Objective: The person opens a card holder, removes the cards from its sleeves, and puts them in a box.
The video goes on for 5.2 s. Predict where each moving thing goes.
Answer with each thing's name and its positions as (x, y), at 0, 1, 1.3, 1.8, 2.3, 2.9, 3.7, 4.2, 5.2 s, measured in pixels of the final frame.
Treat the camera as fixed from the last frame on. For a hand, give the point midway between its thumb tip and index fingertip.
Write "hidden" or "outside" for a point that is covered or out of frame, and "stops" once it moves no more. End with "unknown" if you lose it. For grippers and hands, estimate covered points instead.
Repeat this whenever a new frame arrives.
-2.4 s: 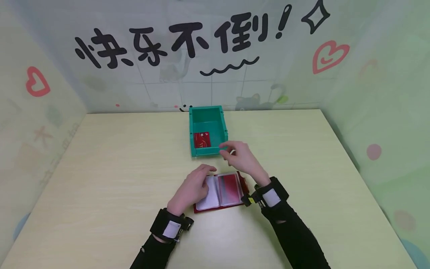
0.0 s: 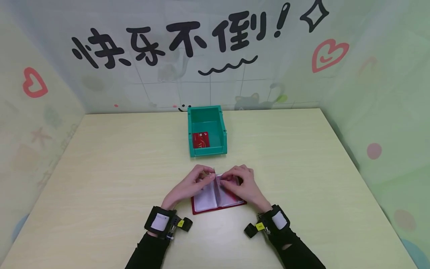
red VIP card: (219, 191) (209, 193) (209, 193) (210, 192) (212, 192) (216, 191) (219, 150) (207, 133) (200, 139)
left hand: (212, 173) (199, 184) stops
right hand: (219, 178) (214, 183) (214, 183) (214, 185) (215, 183) (219, 182) (219, 145) (208, 128) (200, 139)

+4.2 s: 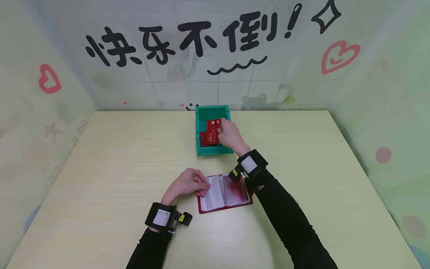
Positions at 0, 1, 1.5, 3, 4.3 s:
red VIP card: (214, 132) (207, 139) stops
red VIP card: (235, 189) (235, 189) (235, 189) (232, 186) (214, 190)
left hand: (206, 183) (206, 183) (213, 177) (218, 174) (204, 183)
right hand: (215, 128) (207, 139) (221, 147) (231, 169) (219, 182)

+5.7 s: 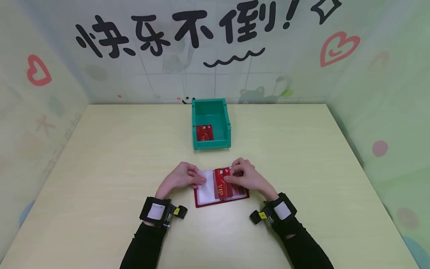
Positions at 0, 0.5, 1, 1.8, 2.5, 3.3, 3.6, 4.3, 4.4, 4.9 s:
red card holder with clear sleeves: (221, 186) (221, 187) (222, 187) (221, 187) (221, 186) (217, 185) (216, 184) (208, 181) stops
red VIP card: (223, 183) (225, 153) (214, 132) (205, 132) stops
red VIP card: hidden (233, 184) (233, 184) (233, 184) (233, 184) (230, 184) (228, 184) (219, 181) stops
left hand: (202, 177) (202, 178) (202, 178) (202, 178) (203, 174) (213, 180) (211, 176) (206, 169) stops
right hand: (225, 176) (226, 150) (216, 125) (205, 129) (206, 131) (226, 174) (221, 174) (218, 170) stops

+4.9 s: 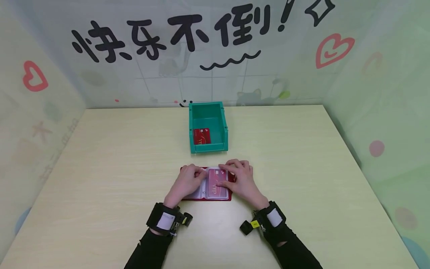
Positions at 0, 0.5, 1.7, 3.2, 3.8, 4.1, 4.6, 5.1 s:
red VIP card: (217, 183) (217, 183) (217, 183) (215, 183) (204, 182) (198, 176) (205, 135) (203, 131)
left hand: (204, 172) (205, 174) (206, 175) (206, 179) (198, 176) (193, 163) (200, 124) (200, 121)

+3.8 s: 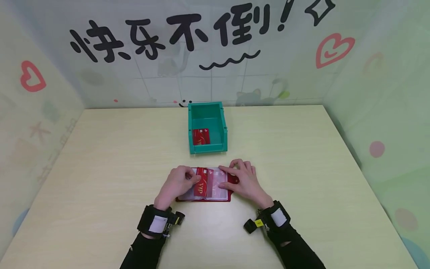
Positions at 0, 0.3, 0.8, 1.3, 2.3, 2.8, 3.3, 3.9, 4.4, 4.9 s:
red VIP card: (204, 182) (197, 177) (204, 135) (202, 131) (206, 137) stops
left hand: (197, 177) (192, 163) (199, 124) (199, 122) (205, 130) (208, 156) (204, 161) (201, 173) stops

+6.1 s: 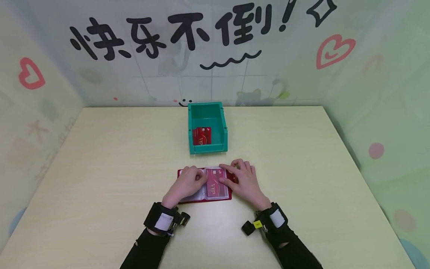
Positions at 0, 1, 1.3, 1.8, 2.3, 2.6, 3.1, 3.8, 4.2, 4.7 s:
red VIP card: (216, 183) (213, 183) (209, 183) (202, 182) (196, 155) (202, 131) (206, 132) (208, 136) (203, 136) (203, 136)
left hand: (205, 179) (204, 179) (201, 178) (198, 171) (193, 144) (199, 123) (205, 126) (204, 133) (209, 152) (206, 165)

